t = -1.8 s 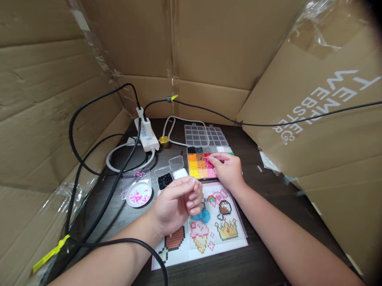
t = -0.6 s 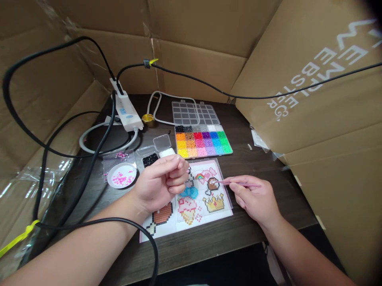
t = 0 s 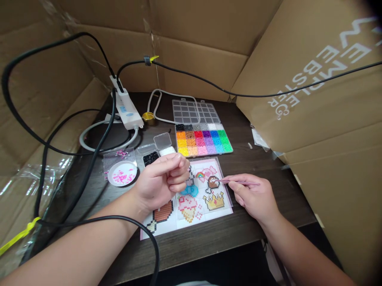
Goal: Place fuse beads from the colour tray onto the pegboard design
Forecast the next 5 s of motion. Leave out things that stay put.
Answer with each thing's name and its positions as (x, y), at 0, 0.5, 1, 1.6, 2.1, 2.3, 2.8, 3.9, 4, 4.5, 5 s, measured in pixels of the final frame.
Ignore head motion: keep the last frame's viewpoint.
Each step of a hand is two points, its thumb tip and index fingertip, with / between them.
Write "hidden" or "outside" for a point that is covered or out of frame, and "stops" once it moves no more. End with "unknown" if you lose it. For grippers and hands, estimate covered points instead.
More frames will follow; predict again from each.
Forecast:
pink tweezers: (236, 182) (238, 181) (237, 181) (237, 182) (237, 181) (237, 182) (239, 174) (202, 136) stops
left hand: (186, 159)/(179, 170) (185, 159)/(178, 170) (186, 159)/(179, 170) (186, 159)/(178, 170) (187, 160)/(179, 170) (187, 159)/(179, 170) (184, 159)/(174, 172) stops
right hand: (228, 182)/(223, 180) (228, 182)/(224, 180) (229, 181)/(224, 180) (228, 182)/(224, 181) (228, 182)/(224, 181) (229, 182)/(224, 181) (233, 174)/(230, 171) (197, 134)/(196, 135) stops

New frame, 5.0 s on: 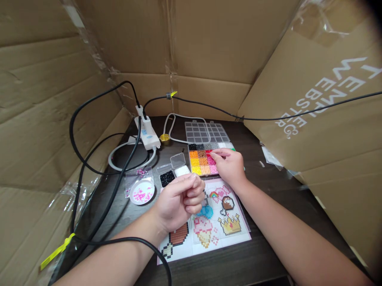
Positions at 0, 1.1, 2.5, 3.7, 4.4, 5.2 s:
pink tweezers: (216, 154) (257, 201) (253, 199) (256, 204) stops
left hand: (200, 177)/(192, 189) (203, 177)/(192, 186) (206, 180)/(194, 189) stops
right hand: (211, 153)/(210, 154) (249, 200)/(245, 198) (245, 199)/(241, 197) (248, 204)/(244, 202) stops

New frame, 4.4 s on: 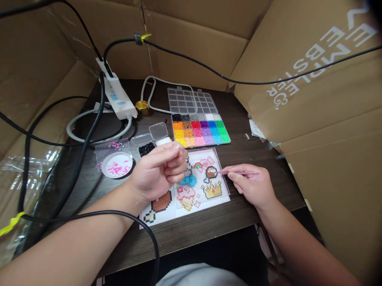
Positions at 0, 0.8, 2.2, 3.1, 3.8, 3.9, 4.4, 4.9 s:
pink tweezers: (235, 172) (236, 172) (222, 117) (199, 126) (199, 126) (199, 126) (199, 126) (222, 116)
left hand: (186, 149)/(174, 160) (185, 149)/(173, 161) (180, 147)/(168, 161) (177, 144)/(170, 161) (178, 145)/(170, 161) (178, 145)/(170, 162) (179, 146)/(170, 163) (182, 147)/(172, 162)
right hand: (227, 172)/(223, 171) (227, 172)/(223, 171) (217, 119)/(214, 116) (194, 125)/(191, 126) (194, 125)/(191, 126) (194, 125)/(191, 126) (193, 125)/(191, 126) (210, 114)/(211, 115)

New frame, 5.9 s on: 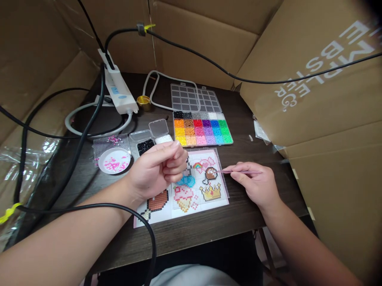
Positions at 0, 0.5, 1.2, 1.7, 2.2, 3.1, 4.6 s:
pink tweezers: (239, 171) (238, 172) (239, 170) (238, 170) (238, 170) (197, 115) (200, 121)
left hand: (185, 146)/(172, 161) (186, 147)/(171, 162) (187, 148)/(171, 164) (189, 148)/(171, 165) (189, 149)/(171, 166) (177, 145)/(162, 164) (180, 146)/(164, 165)
right hand: (229, 173)/(230, 173) (229, 173)/(229, 173) (231, 171)/(230, 171) (229, 169)/(229, 170) (229, 170)/(230, 170) (192, 113)/(191, 114) (192, 121)/(193, 123)

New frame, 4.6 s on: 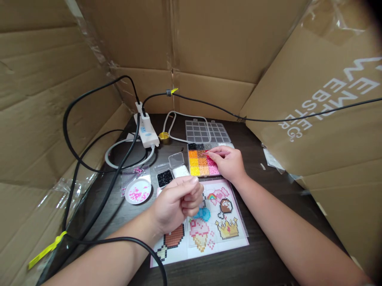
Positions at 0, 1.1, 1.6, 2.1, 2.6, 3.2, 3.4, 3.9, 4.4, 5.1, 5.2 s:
pink tweezers: (214, 153) (215, 153) (260, 177) (259, 209) (258, 209) (263, 206) (262, 187) (211, 154) (213, 156) stops
left hand: (201, 180)/(187, 197) (202, 182)/(186, 197) (204, 183)/(188, 198) (207, 183)/(190, 197) (207, 182)/(189, 197) (206, 183)/(189, 198) (203, 183)/(188, 198) (198, 182)/(180, 201) stops
right hand: (207, 153)/(208, 154) (209, 151)/(209, 153) (248, 176)/(249, 175) (250, 208)/(249, 207) (248, 207)/(247, 206) (253, 206)/(253, 204) (250, 186)/(251, 183) (206, 154)/(204, 154) (207, 154)/(205, 155) stops

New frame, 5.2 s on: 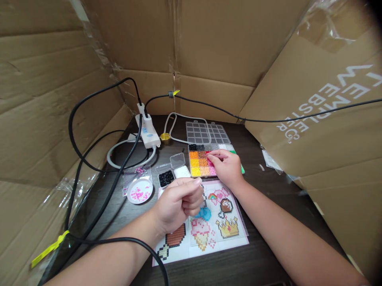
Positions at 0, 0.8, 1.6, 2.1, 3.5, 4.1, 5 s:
pink tweezers: (214, 156) (214, 156) (226, 152) (254, 202) (252, 203) (252, 203) (215, 155)
left hand: (203, 181)/(184, 198) (203, 182)/(185, 199) (203, 182)/(185, 199) (204, 180)/(185, 196) (206, 181)/(185, 195) (206, 181)/(185, 196) (192, 170)/(179, 195)
right hand: (208, 155)/(207, 156) (208, 154)/(207, 155) (219, 149)/(218, 149) (247, 201)/(244, 199) (241, 204)/(240, 203) (243, 203)/(240, 202) (209, 152)/(208, 152)

